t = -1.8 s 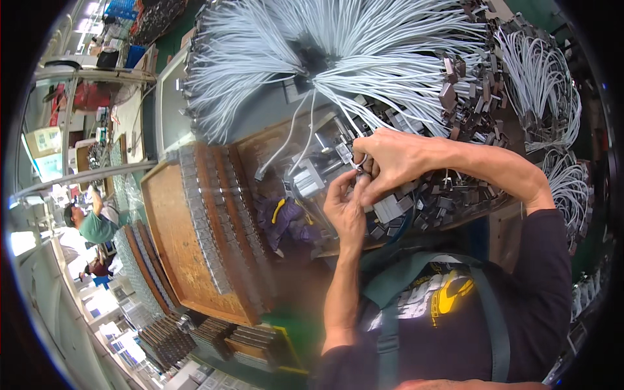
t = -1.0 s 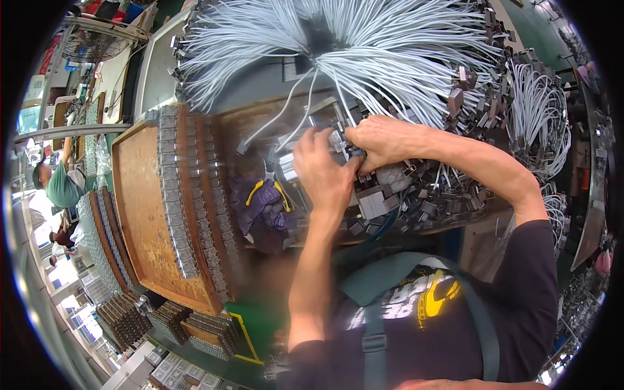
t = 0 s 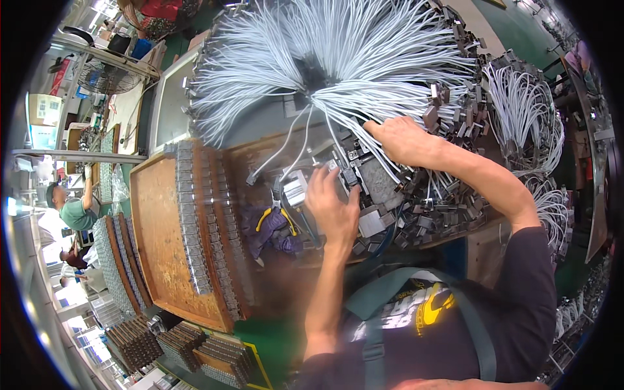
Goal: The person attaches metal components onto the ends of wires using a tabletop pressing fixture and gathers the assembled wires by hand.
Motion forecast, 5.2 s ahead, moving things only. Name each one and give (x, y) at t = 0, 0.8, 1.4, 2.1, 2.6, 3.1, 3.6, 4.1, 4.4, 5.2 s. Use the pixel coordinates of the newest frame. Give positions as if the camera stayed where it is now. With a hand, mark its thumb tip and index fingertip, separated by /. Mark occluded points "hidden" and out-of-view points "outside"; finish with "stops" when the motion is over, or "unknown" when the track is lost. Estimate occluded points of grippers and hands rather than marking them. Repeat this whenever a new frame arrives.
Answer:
white wire with metal end: (351, 119) (352, 131) (347, 125) (350, 154) (359, 144) (349, 134) (347, 126) (332, 137) stops
small silver metal component: hidden hidden hidden hidden (202, 289) (222, 265) (319, 175) (344, 212) stops
left hand: (356, 189)/(335, 171) (370, 197)/(359, 182) (295, 227)/(281, 214) (204, 290)/(180, 276) (211, 289)/(192, 277) (241, 274)/(214, 250) (332, 191)/(323, 160) (355, 227)/(342, 195) (355, 228)/(345, 196) (355, 222)/(334, 203)
right hand: (389, 141)/(381, 132) (369, 138)/(369, 156) (379, 156)/(375, 149) (385, 217)/(382, 198) (404, 211)/(400, 188) (394, 205)/(380, 190) (384, 201)/(374, 183) (363, 215)/(352, 196) (362, 212)/(351, 193) (349, 193)/(350, 192)

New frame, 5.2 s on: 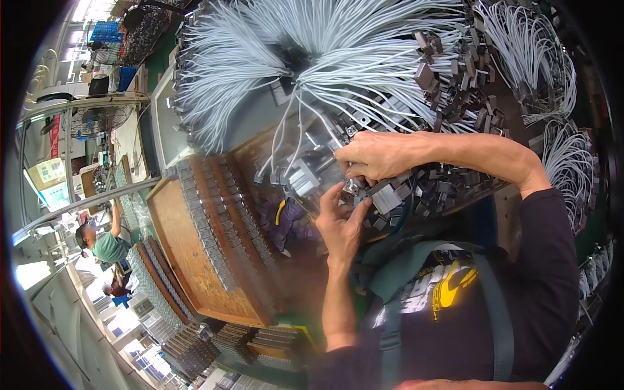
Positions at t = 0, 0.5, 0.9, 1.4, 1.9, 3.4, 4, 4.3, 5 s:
white wire with metal end: (324, 119) (328, 119) (335, 107) (325, 110) (280, 134) stops
white wire with metal end: hidden hidden hidden hidden hidden (349, 129) (346, 122) (341, 117) (330, 115)
small silver metal component: (356, 195) (359, 180) (361, 156) (349, 160) hidden hidden hidden hidden hidden
small silver metal component: hidden hidden hidden hidden hidden hidden (228, 290) (250, 256) (347, 195)
left hand: (368, 202)/(342, 185) (359, 180)/(351, 174) (364, 163)/(334, 152) (352, 160)/(327, 145) (350, 153)/(324, 138) (267, 270)/(235, 265) (235, 289)/(220, 282) (273, 256)/(243, 241) (354, 206)/(342, 179)
right hand: (353, 175)/(356, 173) (360, 190)/(364, 163) (373, 162)/(367, 139) (368, 162)/(361, 146) (367, 153)/(347, 116) (419, 192)/(405, 171) (417, 188)/(408, 167) (415, 181)/(402, 171) (379, 180)/(366, 158)

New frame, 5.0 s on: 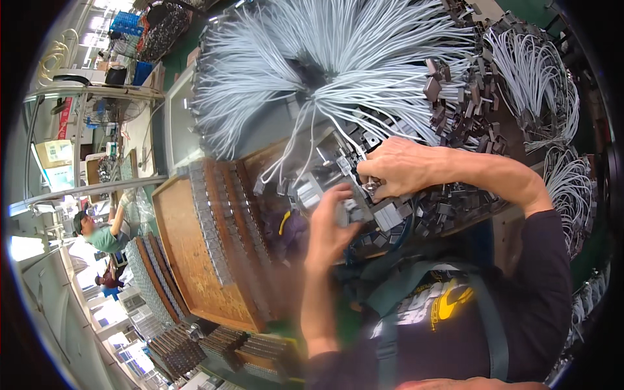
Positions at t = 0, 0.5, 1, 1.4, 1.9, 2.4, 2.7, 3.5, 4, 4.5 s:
small silver metal component: (352, 211) (362, 214) (364, 218) (362, 215) (365, 208) (366, 186) (364, 177) (361, 174) hidden hidden
left hand: (357, 222)/(348, 195) (376, 225)/(361, 193) (376, 228)/(361, 201) (370, 223)/(347, 201) (370, 213)/(358, 203) (370, 184)/(359, 179) (368, 180)/(347, 171) stops
right hand: (384, 198)/(373, 177) (377, 207)/(356, 187) (376, 211)/(357, 193) (359, 199)/(362, 193) (368, 201)/(368, 189) (372, 208)/(375, 173) (377, 180)/(371, 163) (369, 181)/(352, 152) (396, 158)/(377, 112) (422, 121)/(411, 94)

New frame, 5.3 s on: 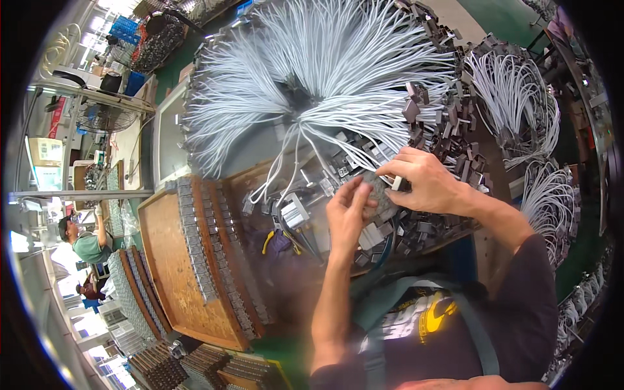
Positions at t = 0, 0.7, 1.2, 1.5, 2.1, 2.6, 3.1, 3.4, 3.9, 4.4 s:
white wire with metal end: (351, 153) (346, 152) (348, 150) (347, 147) (358, 137) (357, 149) (357, 154) (357, 159) (362, 155) (361, 146)
left hand: (367, 186)/(364, 180) (352, 159)/(371, 164) (363, 153)/(383, 155) (340, 148)/(354, 140) (373, 156)/(389, 157) (342, 139)/(355, 132) (336, 133)/(347, 131) (340, 137)/(352, 139) (355, 145)/(366, 147) (353, 178)/(364, 168)
right hand: (391, 192)/(381, 173) (383, 208)/(378, 169) (391, 205)/(388, 162) (392, 211)/(389, 169) (396, 198)/(396, 148) (397, 210)/(392, 165) (397, 216)/(389, 172) (401, 222)/(384, 180) (402, 221)/(391, 174) (414, 168)/(405, 160)

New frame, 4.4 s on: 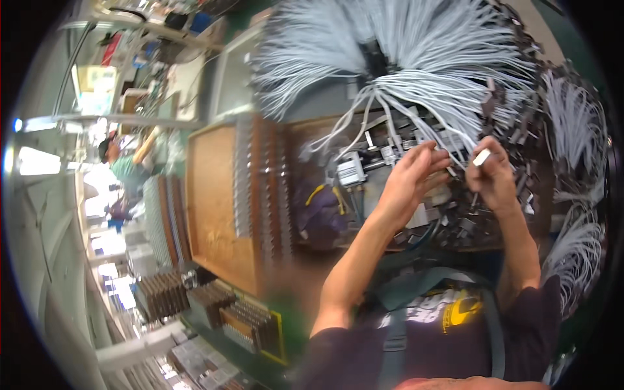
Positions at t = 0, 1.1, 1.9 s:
white wire with metal end: (434, 124) (437, 122) (419, 116)
small silver metal component: hidden (225, 246) (364, 173)
left hand: (419, 152)/(430, 146) (233, 243)/(220, 235) (371, 185)/(373, 155)
right hand: (478, 161)/(472, 151) (473, 192)/(476, 170) (423, 191)/(424, 169)

